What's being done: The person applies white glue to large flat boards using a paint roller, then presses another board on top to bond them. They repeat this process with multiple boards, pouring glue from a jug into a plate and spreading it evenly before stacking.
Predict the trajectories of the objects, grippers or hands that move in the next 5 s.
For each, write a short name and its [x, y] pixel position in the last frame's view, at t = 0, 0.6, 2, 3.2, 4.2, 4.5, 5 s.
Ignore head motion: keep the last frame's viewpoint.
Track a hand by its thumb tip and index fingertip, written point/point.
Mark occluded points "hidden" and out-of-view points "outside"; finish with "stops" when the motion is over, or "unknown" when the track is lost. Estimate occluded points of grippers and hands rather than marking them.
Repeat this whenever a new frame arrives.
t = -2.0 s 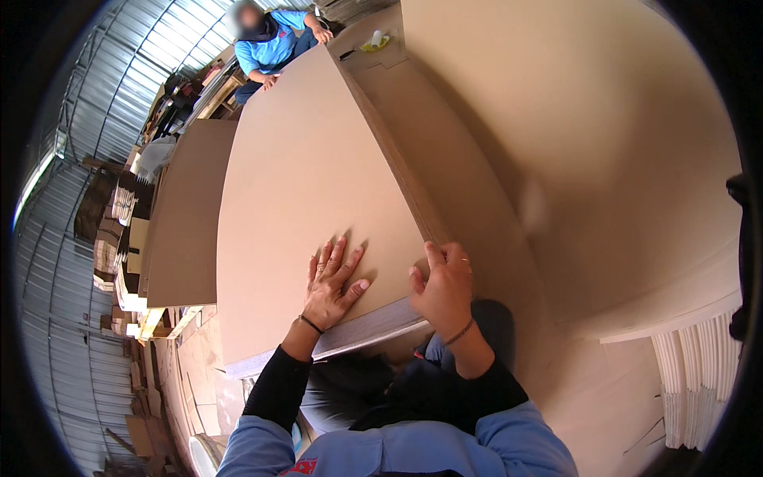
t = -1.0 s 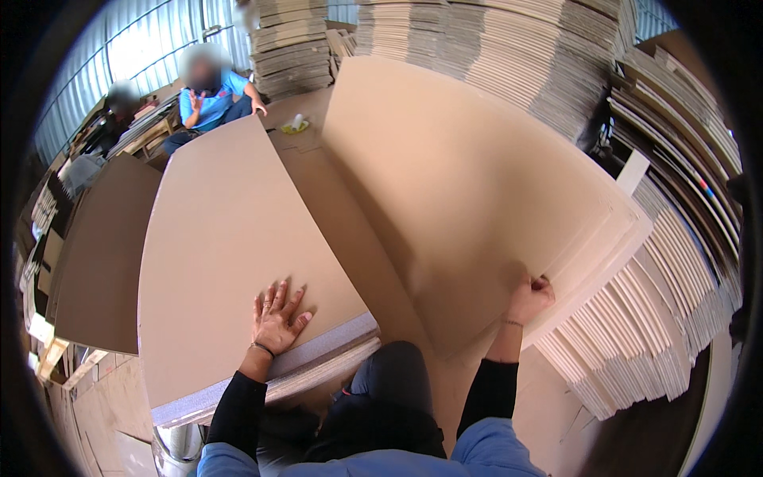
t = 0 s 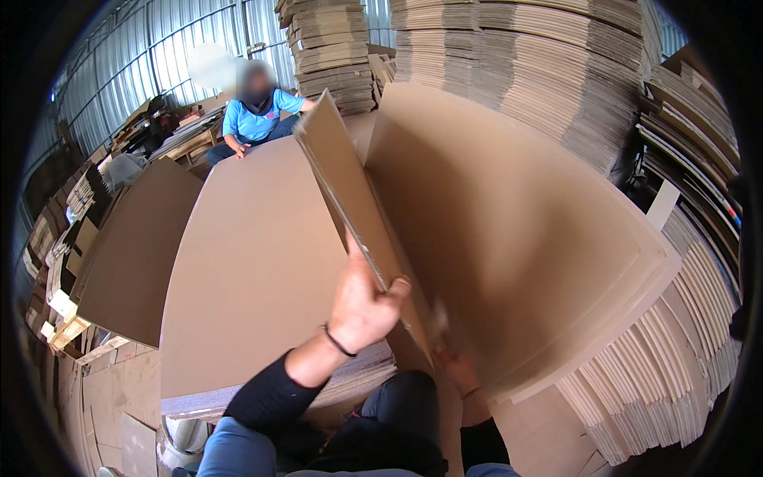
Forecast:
large brown cardboard sheet: [364, 221] [246, 256] [256, 293] [257, 269] stops
blue plastic plate: hidden outside outside outside [139, 443] [157, 367] [209, 285]
blue jug with grey handle: hidden outside outside outside [122, 421] [122, 350] [134, 282]
left hand: [400, 283]/[369, 226] [175, 334]/[166, 318] [180, 408]/[166, 400] outside [152, 475]/[144, 464] [166, 401]/[163, 387] [220, 314]/[219, 301]
right hand: [438, 348]/[434, 352] [449, 310]/[455, 302] [407, 326]/[413, 311] [371, 234]/[386, 204] [146, 423]/[158, 421] [160, 367]/[172, 366] [233, 252]/[242, 258]

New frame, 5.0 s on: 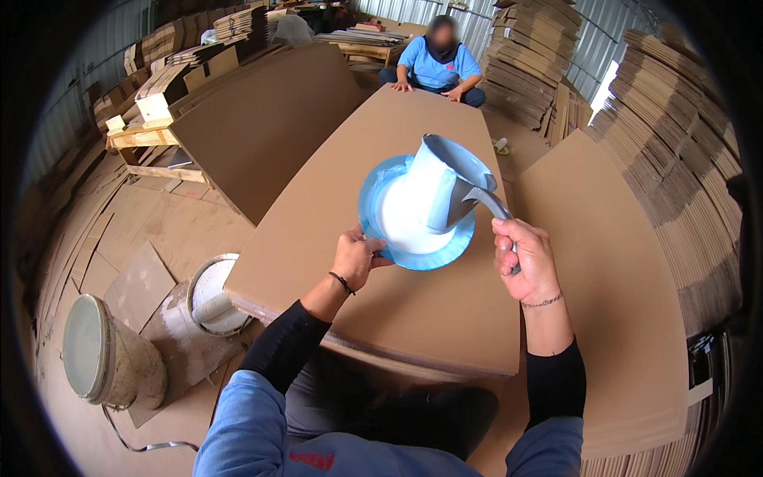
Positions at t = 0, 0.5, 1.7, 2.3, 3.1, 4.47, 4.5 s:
blue plastic plate: [415, 215] [355, 185] [352, 186] [354, 190] [247, 243] [187, 365] [187, 365]
blue jug with grey handle: [444, 182] [445, 169] [424, 128] [427, 135] [179, 242] [179, 360] [179, 360]
paint roller with black handle: [215, 308] [215, 308] [215, 308] [215, 308] [215, 308] [208, 287] [207, 280]
left hand: [383, 241]/[383, 225] [349, 211]/[345, 203] [352, 213]/[343, 205] [353, 214]/[345, 205] [237, 282]/[236, 266] [241, 412]/[226, 407] [241, 411]/[226, 407]
right hand: [499, 219]/[500, 230] [488, 185]/[497, 199] [444, 141]/[458, 143] [477, 139]/[479, 148] [279, 248]/[288, 253] [241, 348]/[245, 349] [238, 343]/[241, 344]

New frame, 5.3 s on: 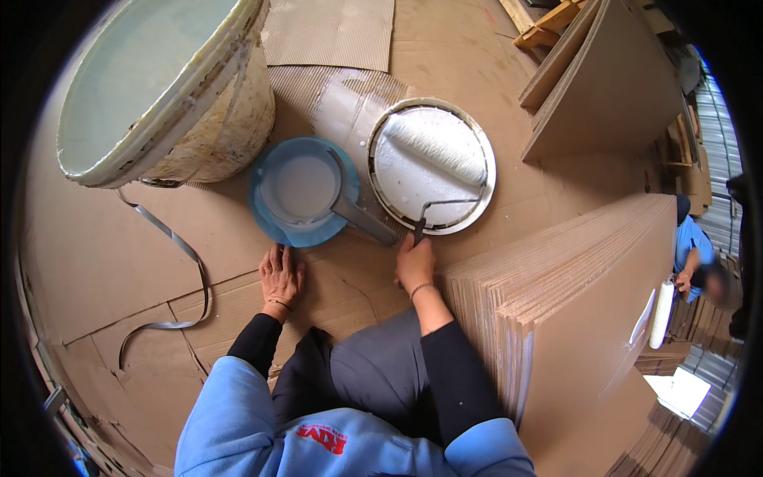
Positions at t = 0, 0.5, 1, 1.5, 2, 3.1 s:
paint roller with black handle: [436, 150] [446, 158] [669, 311] [655, 347] [643, 331] [623, 385]
left hand: [300, 266]/[286, 244] [303, 257]/[289, 235] [301, 247]/[284, 224] [309, 265]/[324, 247] [320, 256]/[335, 238] [325, 247]/[336, 235]
right hand: [407, 234]/[408, 250] [434, 257]/[423, 277] [583, 434]/[577, 419] [631, 369]/[623, 371] [611, 371]/[604, 371] [578, 427]/[583, 420]

